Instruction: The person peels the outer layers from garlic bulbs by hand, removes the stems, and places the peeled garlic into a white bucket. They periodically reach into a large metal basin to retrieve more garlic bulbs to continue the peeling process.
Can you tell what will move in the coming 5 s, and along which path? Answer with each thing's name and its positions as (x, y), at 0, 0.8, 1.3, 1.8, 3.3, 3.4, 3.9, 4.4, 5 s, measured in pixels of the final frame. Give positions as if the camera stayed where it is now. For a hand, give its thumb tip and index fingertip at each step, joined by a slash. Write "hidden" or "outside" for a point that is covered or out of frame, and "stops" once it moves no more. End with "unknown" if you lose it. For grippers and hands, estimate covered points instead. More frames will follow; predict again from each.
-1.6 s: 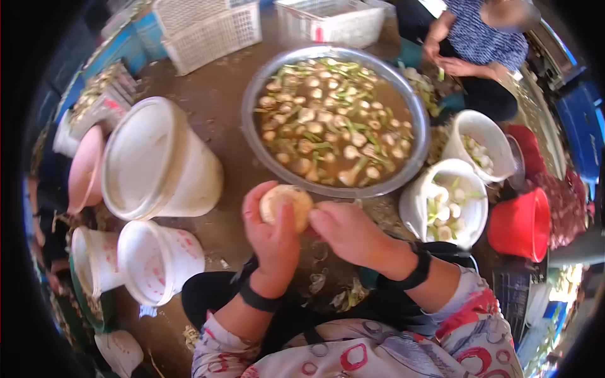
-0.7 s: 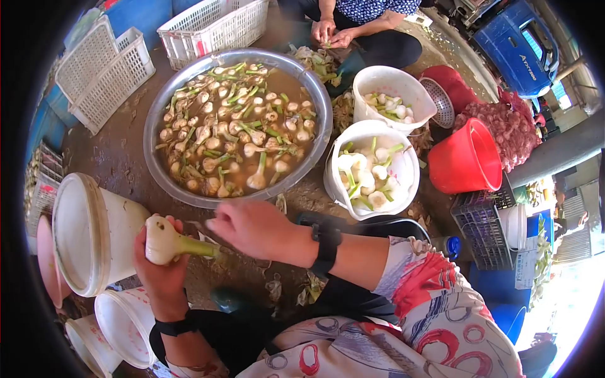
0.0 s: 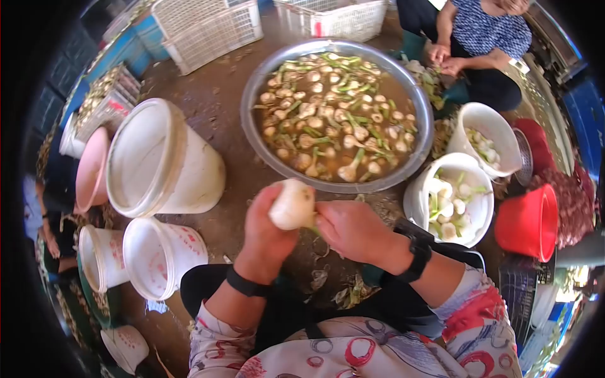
garlic bulb with green stem: (292, 205) (317, 207) (308, 214) (127, 159) hidden hidden hidden hidden hidden
garlic bulb with green stem: hidden hidden hidden hidden (299, 182) (299, 193) (258, 189) (287, 188) (232, 181)
left hand: (273, 185)/(295, 182) (325, 228)/(316, 192) (297, 200)/(316, 186) (127, 177)/(141, 160) (292, 179)/(288, 166) (284, 188)/(288, 172) (233, 179)/(256, 163) (307, 206)/(288, 170) (222, 179)/(241, 167)
right hand: (315, 222)/(319, 220) (342, 186)/(347, 192) (358, 163)/(345, 167) (321, 237)/(328, 231) (321, 167)/(308, 170) (319, 188)/(314, 189) (331, 202)/(337, 205) (308, 197)/(310, 195) (307, 245)/(314, 236)

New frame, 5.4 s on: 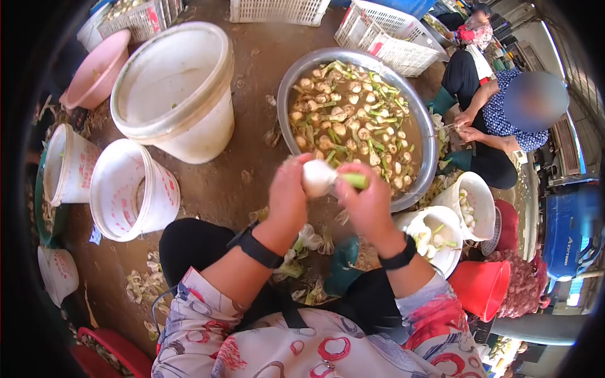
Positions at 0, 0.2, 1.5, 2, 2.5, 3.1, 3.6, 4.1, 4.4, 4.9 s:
garlic bulb with green stem: (320, 178) (351, 164) hidden hidden hidden hidden hidden hidden hidden hidden
garlic bulb with green stem: hidden hidden (332, 143) (335, 176) (332, 189) (343, 195) (311, 176) (324, 197) (315, 190) (319, 198)
small paring knife: hidden hidden hidden hidden hidden (366, 184) (341, 191) hidden hidden hidden
left hand: (294, 161)/(302, 157) (303, 172)/(294, 165) (337, 150)/(315, 131) (335, 167)/(331, 156) (329, 174)/(329, 172) (336, 174)/(341, 175) (289, 155)/(313, 157) (305, 181)/(318, 182) (295, 176)/(313, 178) (305, 180)/(321, 183)
right hand: (342, 178)/(342, 169) (356, 162)/(359, 159) (342, 124)/(326, 131) (360, 215)/(357, 230) (347, 196)/(342, 211) (364, 206)/(362, 214) (354, 202)/(354, 196) (334, 222)/(340, 218) (335, 215)/(340, 209) (336, 222)/(343, 220)

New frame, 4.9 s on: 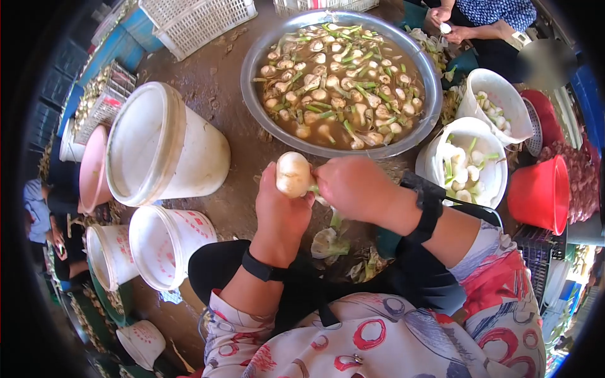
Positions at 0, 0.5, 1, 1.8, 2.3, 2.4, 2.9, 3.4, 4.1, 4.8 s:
garlic bulb with green stem: (294, 175) (298, 177) (313, 168) (299, 173) (275, 174) (281, 176) (289, 181) (305, 187) (315, 217) (339, 112)
left hand: (274, 164)/(290, 158) (274, 166)/(295, 161) (321, 181)/(310, 152) (270, 152)/(283, 142) (251, 151)/(271, 147) (257, 152)/(276, 149) (284, 159)/(303, 158) (268, 155)/(313, 148) (300, 195)/(353, 178) (230, 150)/(241, 150)
right hand: (323, 191)/(331, 185) (324, 194)/(333, 192) (340, 147)/(339, 142) (348, 136)/(346, 133) (321, 156)/(321, 147) (316, 170)/(313, 158) (328, 175)/(331, 168) (333, 156)/(329, 160) (417, 66)/(406, 74) (344, 127)/(353, 130)

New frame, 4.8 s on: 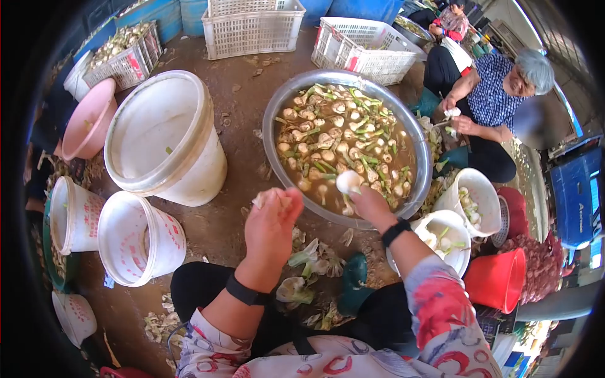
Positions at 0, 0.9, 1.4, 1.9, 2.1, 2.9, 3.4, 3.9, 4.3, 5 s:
garlic bulb with green stem: (349, 182) (155, 101) hidden hidden hidden hidden hidden hidden hidden hidden
garlic bulb with green stem: hidden hidden hidden hidden hidden hidden (346, 165) (349, 211) (350, 235) (298, 218)
left hand: (269, 191)/(280, 196) (282, 200)/(281, 194) (284, 208)/(287, 197) (282, 167)/(307, 159) (259, 185)/(275, 173) (308, 185)/(313, 185) (325, 174)/(339, 180) (352, 220)/(344, 193) (350, 247)/(349, 215) (283, 202)/(305, 215)
right hand: (350, 197)/(355, 201) (231, 102)/(247, 85) (335, 185)/(333, 186) (284, 167)/(283, 168) (271, 183)/(276, 183) (372, 160)/(373, 156) (360, 183)/(364, 180) (369, 221)/(367, 220) (365, 250)/(368, 253) (347, 246)/(344, 240)

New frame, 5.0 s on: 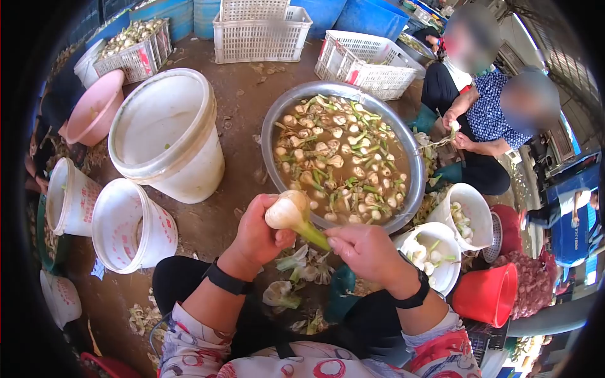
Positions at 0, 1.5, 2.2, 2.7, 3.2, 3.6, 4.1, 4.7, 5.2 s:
garlic bulb with green stem: (287, 211) (328, 241) (307, 227) (220, 159) (105, 190) (124, 210) (132, 218) (141, 226) (141, 226)
left hand: (274, 195)/(294, 209) (332, 257)/(334, 228) (302, 226)/(325, 205) (183, 156)/(204, 144) (82, 207)/(88, 197) (105, 207)/(113, 206) (211, 169)/(228, 152) (328, 206)/(330, 208) (335, 212)/(317, 182)
right hand: (334, 242)/(331, 236) (347, 232)/(352, 239) (403, 189)/(389, 192) (332, 230)/(332, 228) (328, 233)/(329, 236) (335, 236)/(335, 240) (373, 198)/(373, 201) (339, 212)/(339, 212) (346, 174)/(336, 180)

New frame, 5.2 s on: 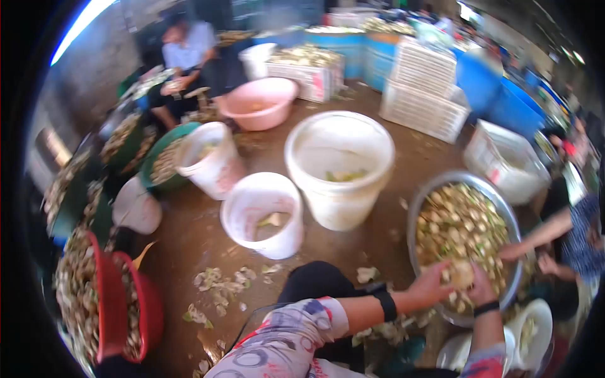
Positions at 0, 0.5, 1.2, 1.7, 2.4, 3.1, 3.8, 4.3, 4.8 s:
garlic bulb with green stem: (459, 274) (444, 280) (436, 257) (435, 292) (423, 257) (450, 271) (441, 298) (440, 295) (433, 276)
small paring knife: hidden (452, 302) (443, 295) (439, 296) (433, 297) hidden hidden hidden hidden
left hand: (452, 285)/(449, 259) (446, 264)/(449, 259) (433, 235)/(449, 238) (443, 279)/(442, 276) (422, 229)/(437, 239) (449, 273)/(448, 256) (442, 301)/(446, 285) (444, 295)/(448, 279) (434, 252)/(448, 261)
right hand: (467, 261)/(458, 263) (440, 312)/(438, 315) (439, 315)/(444, 319) (451, 300)/(449, 307) (440, 309)/(441, 315) (466, 300)/(463, 297) (452, 307)/(454, 308) (451, 298)/(446, 304) (476, 286)/(463, 284)

